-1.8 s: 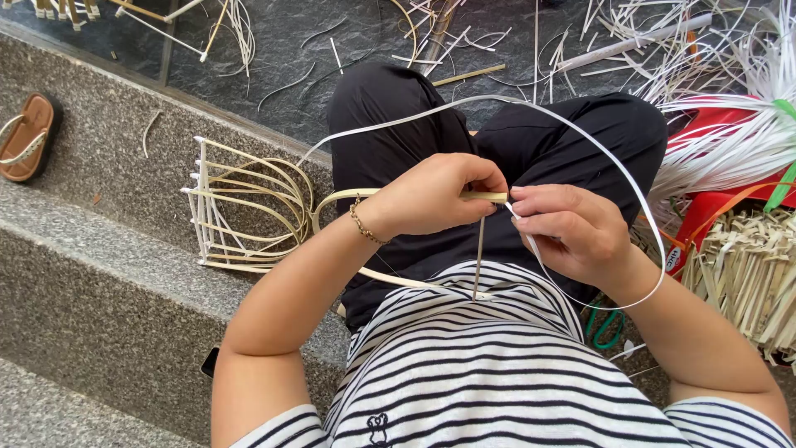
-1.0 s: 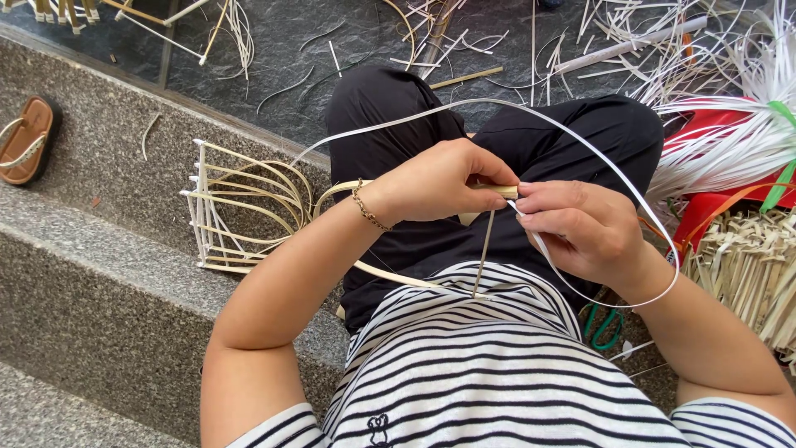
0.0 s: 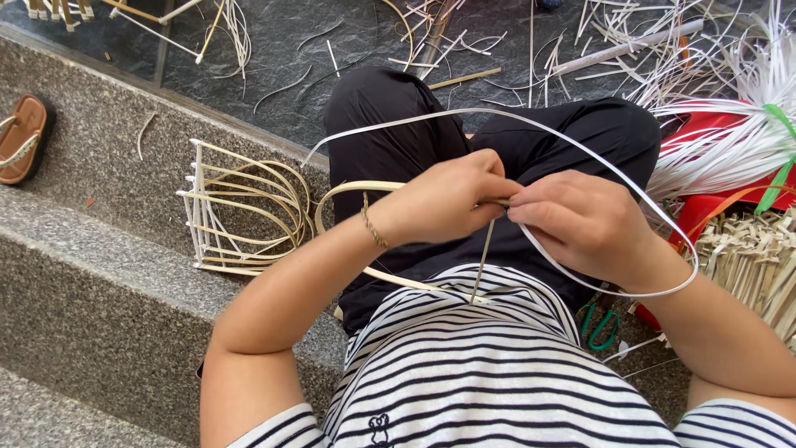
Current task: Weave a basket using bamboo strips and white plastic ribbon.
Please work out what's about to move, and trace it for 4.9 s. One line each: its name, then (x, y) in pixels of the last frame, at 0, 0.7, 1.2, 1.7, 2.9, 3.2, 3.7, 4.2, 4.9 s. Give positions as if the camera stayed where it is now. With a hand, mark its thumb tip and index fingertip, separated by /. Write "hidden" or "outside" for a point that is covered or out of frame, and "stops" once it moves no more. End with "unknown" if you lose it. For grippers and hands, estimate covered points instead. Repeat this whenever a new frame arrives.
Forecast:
U-shaped bamboo strip frame with crossbar: (373, 227) (375, 202) (371, 207) (376, 212) (383, 291) (370, 228) (362, 235) (382, 289) (373, 300)
long white plastic ribbon: (595, 154) (558, 169) (467, 115) (440, 173) (480, 156) (481, 174) (446, 156) (474, 145) (592, 196)
left hand: (502, 213)/(524, 199) (496, 230)/(494, 213) (479, 215)/(487, 203) (497, 222)/(491, 214) (478, 212)/(482, 208) (496, 243)/(502, 231) (482, 238)/(487, 227) (474, 242)/(474, 233) (447, 214)/(454, 202)
right hand: (519, 217)/(519, 210) (513, 177)/(511, 179) (506, 186)/(495, 176) (513, 187)/(518, 196) (483, 251)/(475, 238) (501, 213)/(514, 213) (495, 227)/(513, 228) (448, 241)/(435, 236) (754, 177)/(732, 182)

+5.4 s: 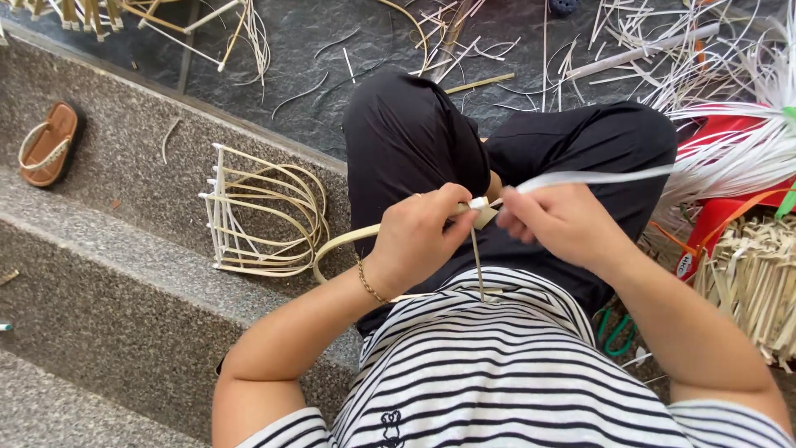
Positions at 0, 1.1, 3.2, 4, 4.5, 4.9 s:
U-shaped bamboo strip frame with crossbar: (367, 233) (380, 295) (349, 264) (400, 274) (403, 273) (417, 274)
long white plastic ribbon: (597, 177) (540, 176) (559, 182) (444, 239) (451, 248) (562, 204)
left hand: (475, 213)/(466, 204) (469, 215)/(469, 202) (363, 111)/(350, 122) (434, 211)/(424, 205) (446, 219)/(431, 210) (451, 241)/(434, 228)
right hand: (508, 201)/(502, 227) (483, 269)/(463, 246) (752, 276)/(739, 276) (459, 265)/(443, 277) (463, 273)/(441, 283) (499, 164)/(488, 182)

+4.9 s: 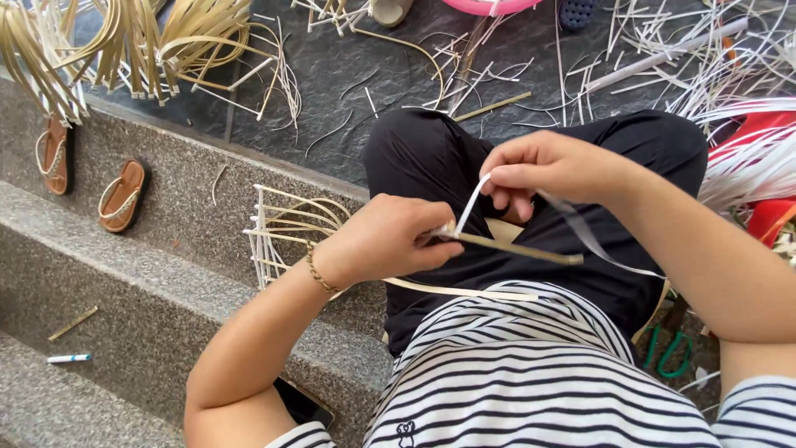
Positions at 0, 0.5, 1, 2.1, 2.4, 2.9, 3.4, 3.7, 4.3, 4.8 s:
U-shaped bamboo strip frame with crossbar: (423, 286) (409, 284) (411, 286) (443, 281) (418, 287) (420, 286) (422, 284) (406, 289) (420, 282) (414, 287)
long white plastic ribbon: (566, 209) (477, 197) (463, 246) (565, 259) (456, 259) (467, 255) (574, 252) (459, 252) (488, 199) (486, 234)
left hand: (453, 254)/(436, 242) (447, 218)/(434, 213) (450, 212)/(436, 212) (437, 248)/(433, 239) (443, 244)/(439, 238) (453, 254)/(443, 247) (455, 251)/(443, 246) (448, 239)/(437, 233) (456, 248)/(440, 244) (441, 227)/(427, 227)
right hand: (498, 176)/(491, 194) (499, 206)/(494, 219) (483, 267)/(476, 269) (461, 217)/(464, 230) (462, 271)/(450, 278) (472, 247)/(472, 260) (484, 212)/(480, 224) (470, 278)/(450, 279) (499, 212)/(499, 224) (498, 253)/(487, 251)

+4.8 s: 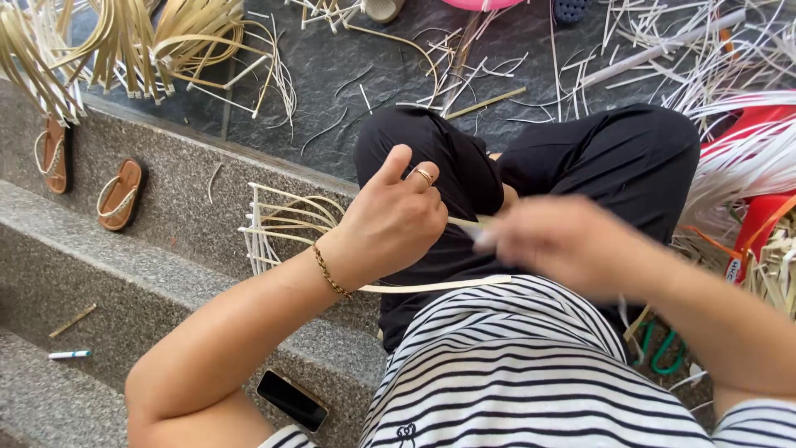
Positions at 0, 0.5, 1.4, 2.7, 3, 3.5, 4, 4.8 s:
U-shaped bamboo strip frame with crossbar: (410, 289) (505, 293) (448, 275) (370, 239) (363, 235) (366, 231) (363, 235) (356, 229)
long white plastic ribbon: (483, 234) (474, 279) (495, 203) (485, 269) (488, 256) (584, 260) (485, 250) (488, 236)
left hand: (437, 226)/(423, 227) (463, 283)/(444, 276) (463, 252)/(451, 247) (474, 253)/(457, 255) (465, 245)/(447, 249) (466, 250)/(450, 252) (469, 265)/(460, 261) (475, 259)/(465, 255)
right hand: (495, 253)/(484, 251) (482, 262)/(480, 272) (508, 213)/(502, 229) (492, 289)/(489, 300) (511, 274)/(502, 277) (491, 293)/(478, 295) (488, 250)/(484, 257) (494, 233)/(488, 249)

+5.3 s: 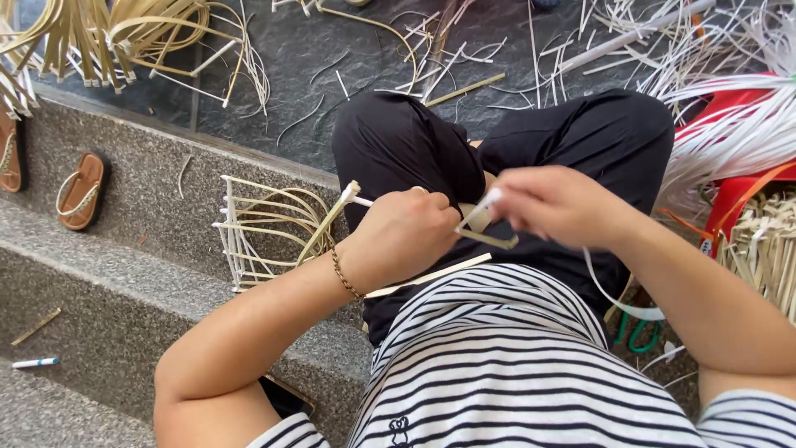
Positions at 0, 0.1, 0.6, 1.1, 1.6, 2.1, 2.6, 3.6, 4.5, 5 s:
U-shaped bamboo strip frame with crossbar: (373, 289) (373, 295) (378, 295) (377, 285) (379, 286) (381, 291) (380, 290) (381, 289) (364, 202) (364, 290)
long white plastic ribbon: (590, 264) (468, 246) (472, 258) (577, 268) (597, 298) (468, 244) (471, 251) (486, 211) (531, 276) (480, 238)
left hand: (461, 239)/(445, 236) (461, 235)/(446, 232) (464, 243)/(456, 239) (469, 244)/(459, 240) (460, 236)/(450, 229) (459, 239)/(445, 236) (460, 242)/(453, 237) (469, 230)/(461, 228) (481, 259)/(471, 249) (470, 231)/(470, 220)
right hand: (494, 218)/(487, 230) (490, 263)/(474, 269) (479, 265)/(467, 274) (487, 225)/(481, 237) (489, 235)/(486, 237) (491, 256)/(482, 258) (478, 265)/(465, 267) (500, 215)/(498, 219) (501, 239)/(480, 235) (495, 247)/(495, 247)

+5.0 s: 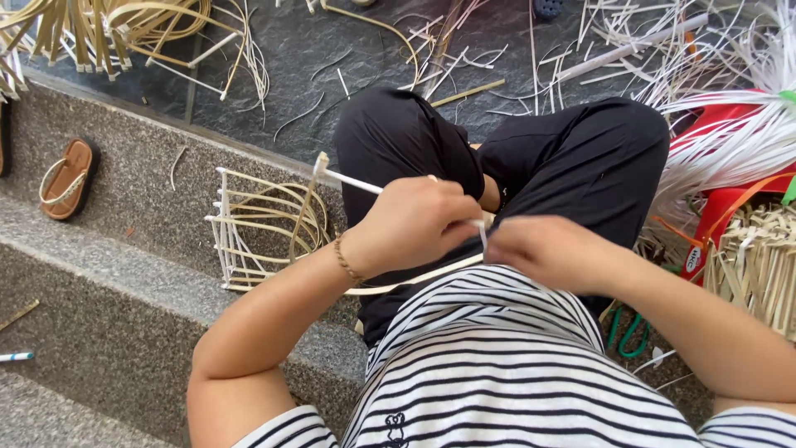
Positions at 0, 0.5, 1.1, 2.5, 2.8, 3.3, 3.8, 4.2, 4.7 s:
U-shaped bamboo strip frame with crossbar: (367, 289) (340, 295) (391, 283) (357, 207) (355, 213) (364, 197) (378, 197) (375, 196) (374, 212)
long white plastic ribbon: (484, 239) (517, 70) (407, 131) (482, 87) (433, 116) (465, 257) (548, 139) (515, 239) (496, 143)
left hand: (476, 232)/(477, 221) (413, 147)/(411, 138) (448, 194)/(453, 187) (470, 211)/(462, 198) (446, 210)/(451, 199) (455, 208)/(457, 203) (470, 212)/(478, 203) (480, 209)/(467, 208) (472, 222)/(474, 213)
right hand: (500, 249)/(498, 248) (472, 262)/(477, 254) (459, 224)/(451, 186) (462, 165)/(462, 170) (448, 211)/(454, 208) (493, 204)/(484, 200) (522, 195)/(511, 205) (511, 223)/(493, 206) (485, 178)/(488, 192)

